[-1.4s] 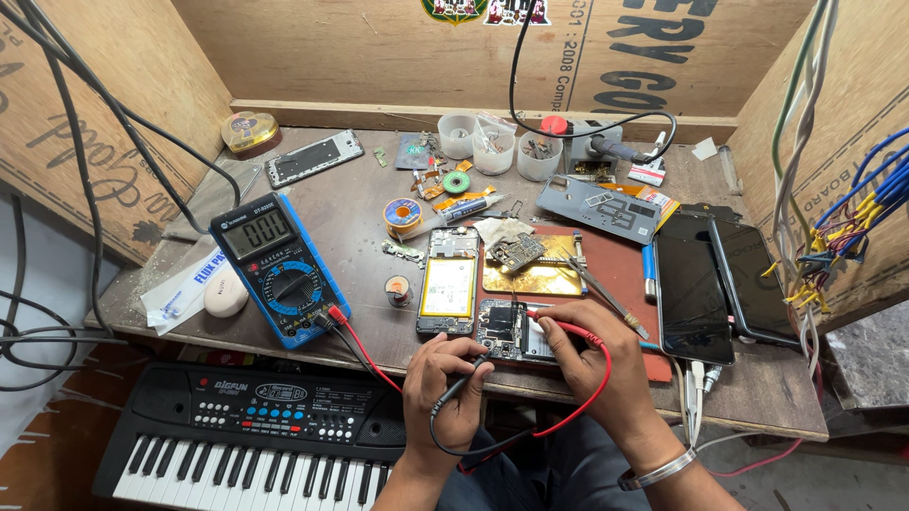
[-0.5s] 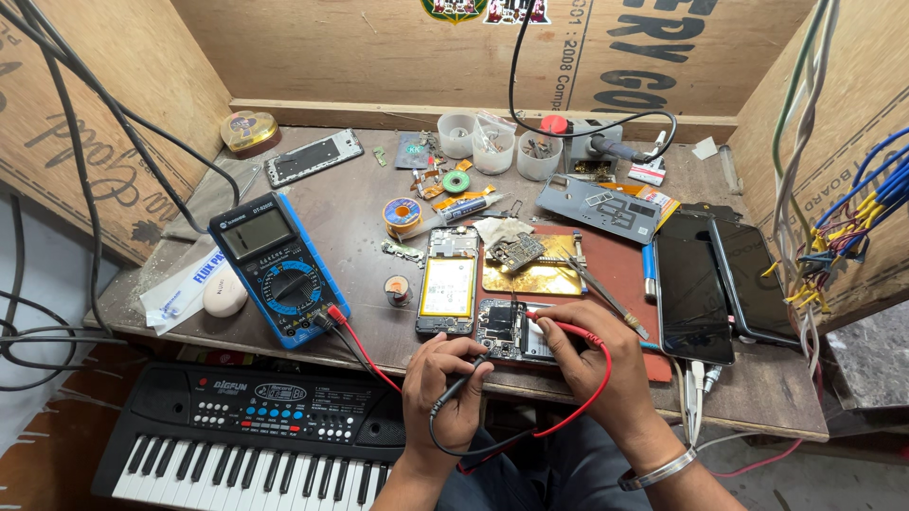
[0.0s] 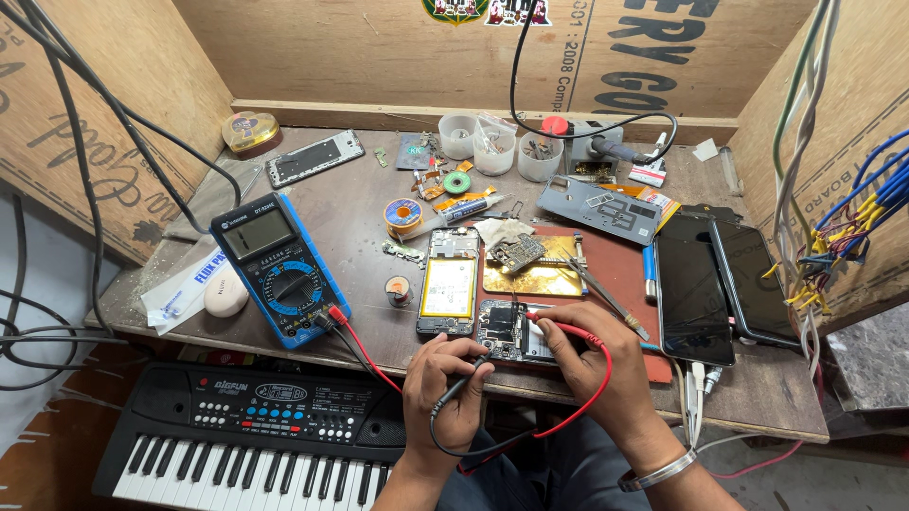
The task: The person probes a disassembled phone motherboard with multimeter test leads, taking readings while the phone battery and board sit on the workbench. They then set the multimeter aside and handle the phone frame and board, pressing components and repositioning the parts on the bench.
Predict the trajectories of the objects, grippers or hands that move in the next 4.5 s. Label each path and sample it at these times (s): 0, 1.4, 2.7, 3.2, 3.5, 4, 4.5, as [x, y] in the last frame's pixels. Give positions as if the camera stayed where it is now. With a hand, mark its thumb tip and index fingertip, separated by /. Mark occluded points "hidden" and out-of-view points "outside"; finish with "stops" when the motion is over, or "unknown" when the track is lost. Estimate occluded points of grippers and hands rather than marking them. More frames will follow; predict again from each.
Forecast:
red multimeter probe: [567, 328] [551, 435] hidden hidden hidden hidden hidden
left hand: [492, 365]/[467, 366] [534, 459]/[535, 467] outside outside outside outside outside/[536, 508]
right hand: [544, 327]/[539, 313] [567, 470]/[553, 454] unknown

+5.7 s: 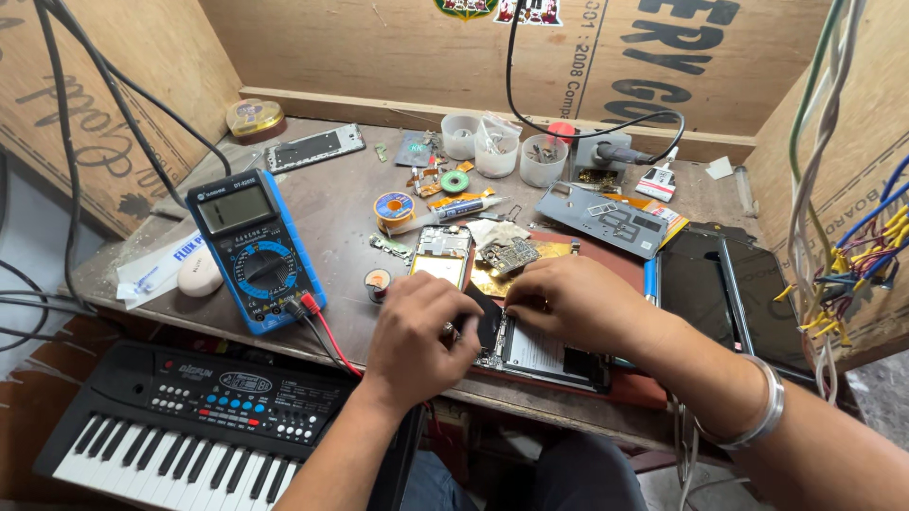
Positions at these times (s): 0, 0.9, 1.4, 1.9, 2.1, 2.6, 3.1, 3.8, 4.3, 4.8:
left hand: [473, 323]/[470, 314] [453, 309]/[446, 306] [453, 309]/[446, 306] [452, 309]/[447, 306] [453, 309]/[446, 306] [453, 308]/[446, 307] [453, 307]/[447, 304] [456, 307]/[450, 303] [454, 307]/[453, 289] [510, 365]/[498, 279]
right hand: [514, 317]/[513, 305] [522, 330]/[513, 317] [521, 330]/[512, 318] [525, 334]/[513, 321] [531, 341]/[523, 331] [527, 342]/[515, 331] [538, 330]/[510, 315] [539, 342]/[506, 323] [538, 340]/[504, 318] [553, 299]/[512, 248]

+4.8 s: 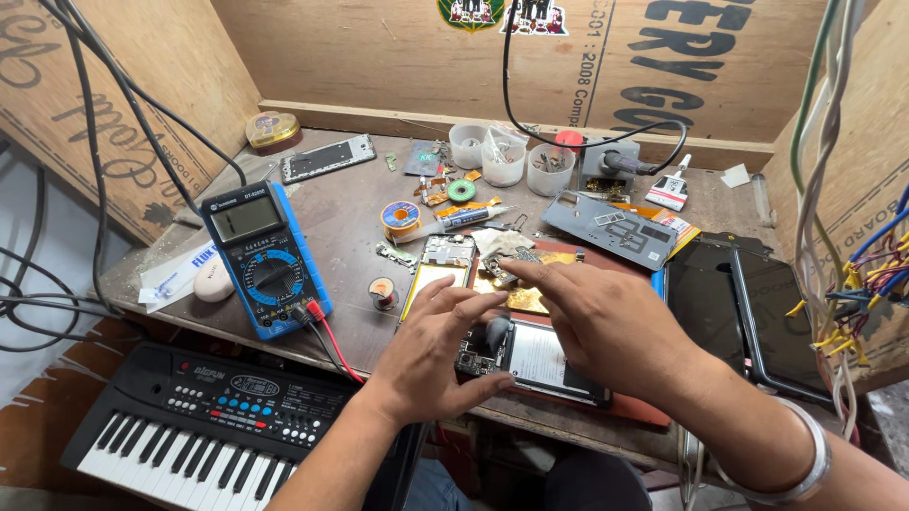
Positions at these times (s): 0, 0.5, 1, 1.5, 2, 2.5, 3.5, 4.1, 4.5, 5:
opened phone frame with motherboard: [534, 356] [532, 361] [521, 357] [521, 359] [523, 358] [511, 356] [535, 368] stops
black film sheet: [496, 335] [513, 346] [529, 355] [530, 358] [530, 356] [533, 357] hidden hidden hidden hidden
left hand: [509, 377]/[496, 290] [498, 370]/[505, 297] [459, 341]/[468, 275] [425, 303]/[426, 269] [426, 301]/[430, 270] [455, 317]/[464, 295] [501, 381]/[504, 348] [498, 388]/[506, 348] [506, 401]/[512, 347] [511, 399]/[508, 354]
right hand: [554, 310]/[511, 259] [556, 333]/[511, 320] [541, 355]/[513, 344] [541, 354]/[515, 343] [542, 355]/[516, 343] [555, 365]/[516, 343] [550, 436]/[535, 367] [537, 434]/[524, 371] [540, 427]/[526, 370] [541, 384]/[545, 368]

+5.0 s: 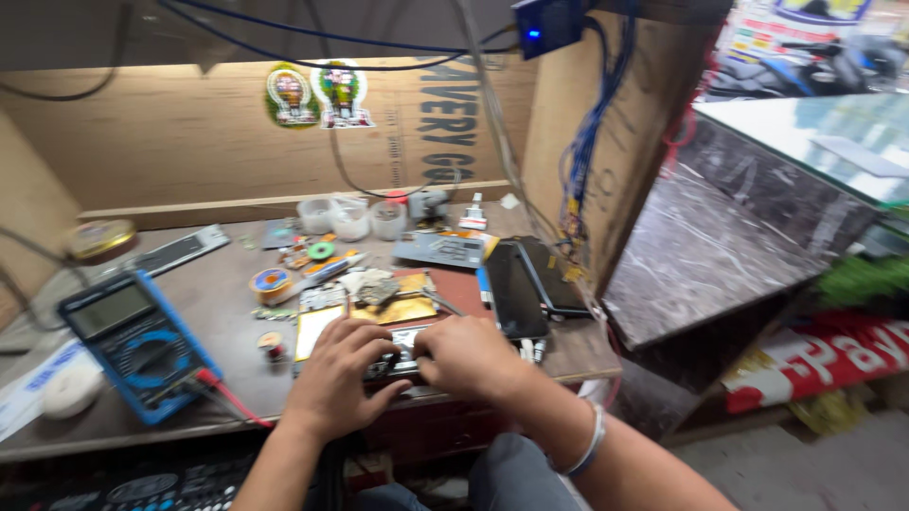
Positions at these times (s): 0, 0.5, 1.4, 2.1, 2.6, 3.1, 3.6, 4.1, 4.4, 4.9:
left hand: [402, 385]/[391, 351] [402, 374]/[386, 336] [397, 364]/[371, 325] [391, 361]/[366, 330] [393, 364]/[368, 327] [392, 363]/[368, 328] [391, 365]/[369, 333] stops
right hand: [421, 366]/[421, 357] [415, 347]/[421, 336] [411, 351]/[402, 338] [408, 350]/[400, 343] [408, 353]/[400, 345] [404, 352]/[401, 345] [403, 357]/[395, 342] [401, 359]/[395, 343] [401, 361]/[395, 346] [398, 364]/[396, 353]

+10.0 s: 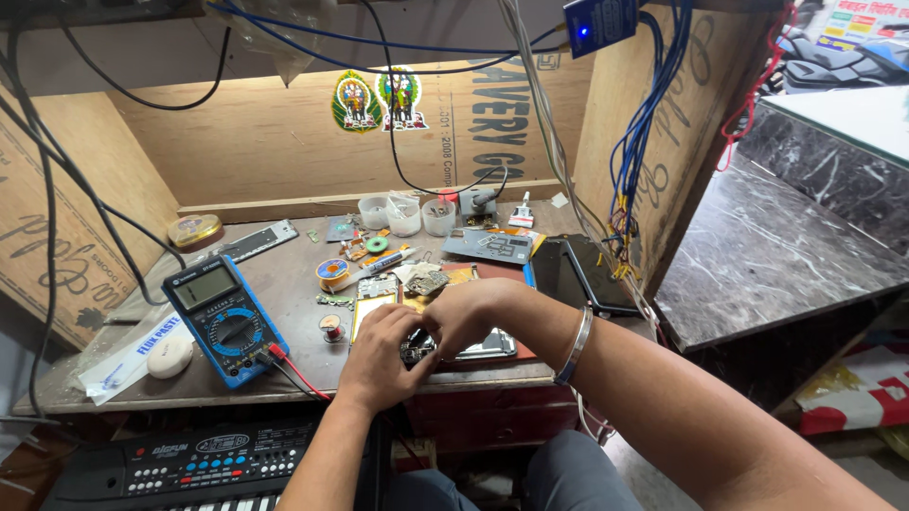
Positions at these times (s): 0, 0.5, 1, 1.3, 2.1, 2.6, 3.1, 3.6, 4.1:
left hand: [436, 354]/[423, 324] [443, 359]/[431, 330] [446, 364]/[436, 340] stops
right hand: [451, 358]/[452, 348] [467, 364]/[475, 346] [473, 374]/[477, 349] [467, 361]/[468, 334] [537, 303]/[541, 304] [533, 330]/[527, 317] [525, 347]/[516, 331] stops

